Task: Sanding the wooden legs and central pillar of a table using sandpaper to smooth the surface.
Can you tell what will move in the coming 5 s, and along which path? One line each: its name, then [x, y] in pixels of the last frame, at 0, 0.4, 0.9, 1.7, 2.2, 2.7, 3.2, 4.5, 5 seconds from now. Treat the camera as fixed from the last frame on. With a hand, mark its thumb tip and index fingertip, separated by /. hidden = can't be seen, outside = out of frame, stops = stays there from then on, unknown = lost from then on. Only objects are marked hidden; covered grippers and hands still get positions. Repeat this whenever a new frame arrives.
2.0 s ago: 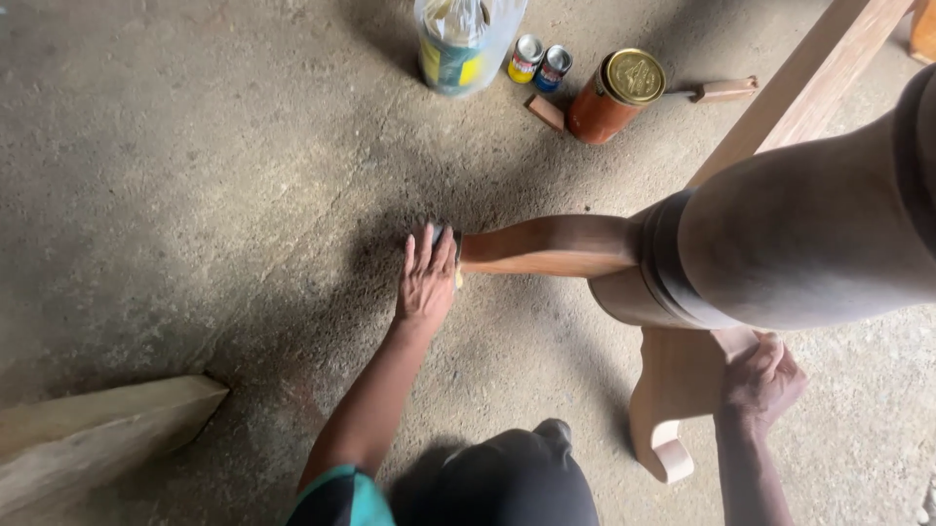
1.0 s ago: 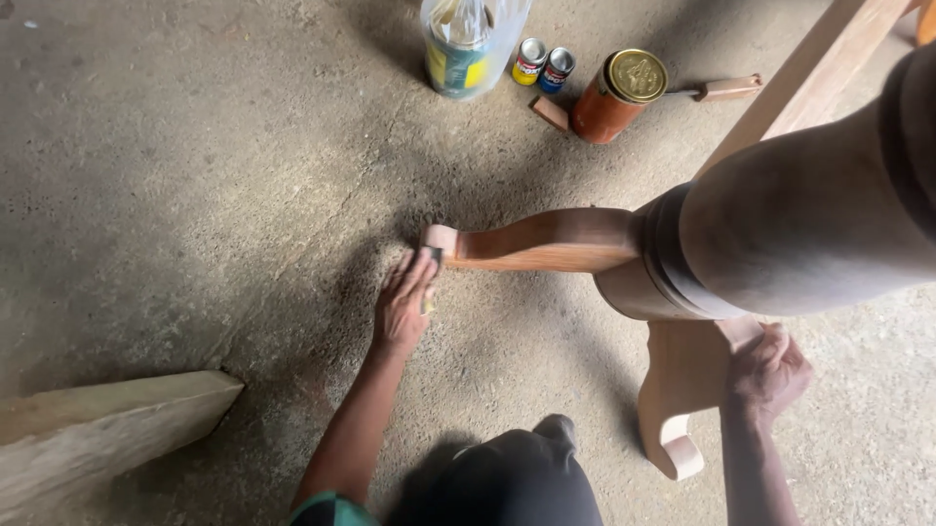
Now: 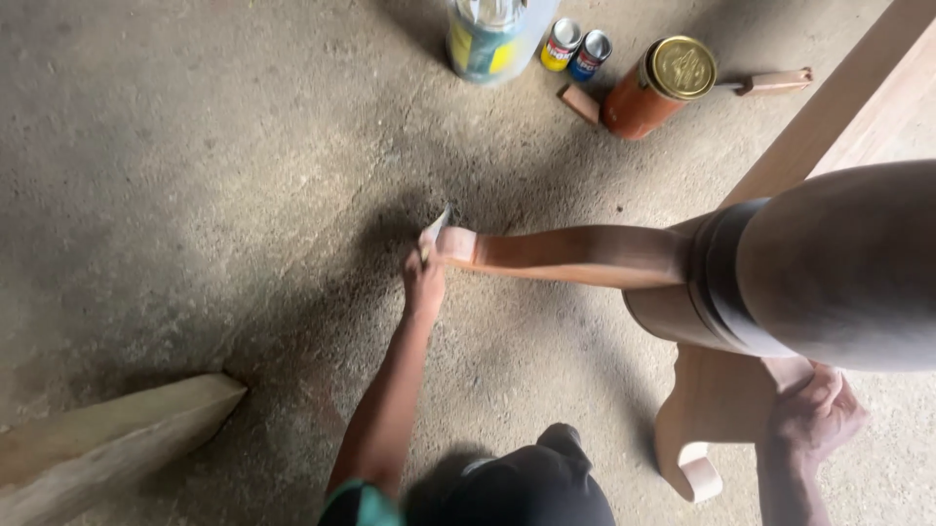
folded piece of sandpaper: [434, 231] [440, 235] [470, 225] [472, 245] [468, 227] [504, 236] [488, 257] [484, 255] [490, 235]
left hand: [433, 251]/[428, 230] [435, 240]/[438, 220] [463, 252]/[471, 217] [448, 263]/[466, 240] [468, 267]/[465, 234] [497, 253]/[501, 222] [484, 289]/[473, 248] [489, 273]/[471, 233] [486, 262]/[472, 220]

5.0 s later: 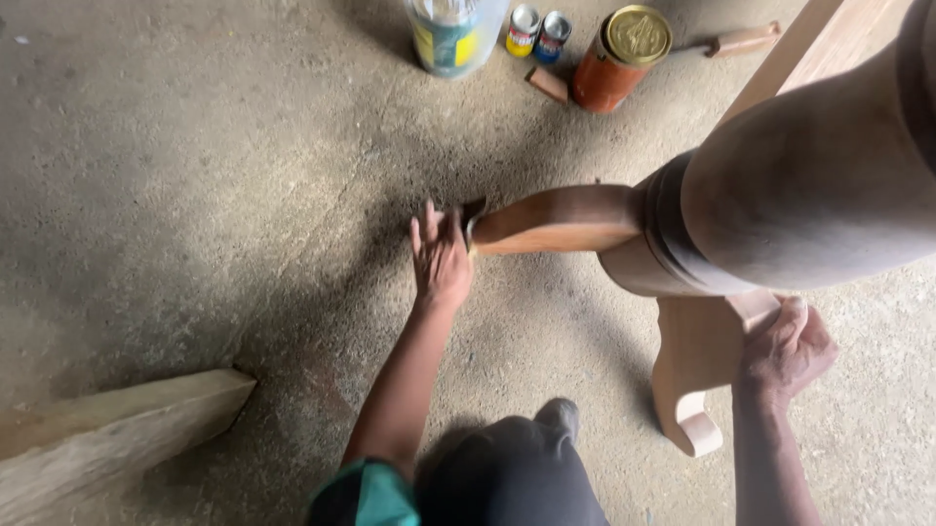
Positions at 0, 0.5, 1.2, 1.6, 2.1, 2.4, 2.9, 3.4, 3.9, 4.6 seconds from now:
folded piece of sandpaper: [469, 219] [435, 170] [468, 225] [470, 218] [470, 223] [471, 219] [468, 241] [473, 212] [441, 191] [470, 230]
left hand: [469, 245]/[450, 207] [434, 209]/[427, 179] [457, 263]/[444, 213] [472, 258]/[451, 210] [470, 262]/[451, 217] [472, 249]/[452, 212] [471, 261]/[449, 220] [473, 244]/[452, 209] [442, 218]/[418, 183] [465, 252]/[451, 216]

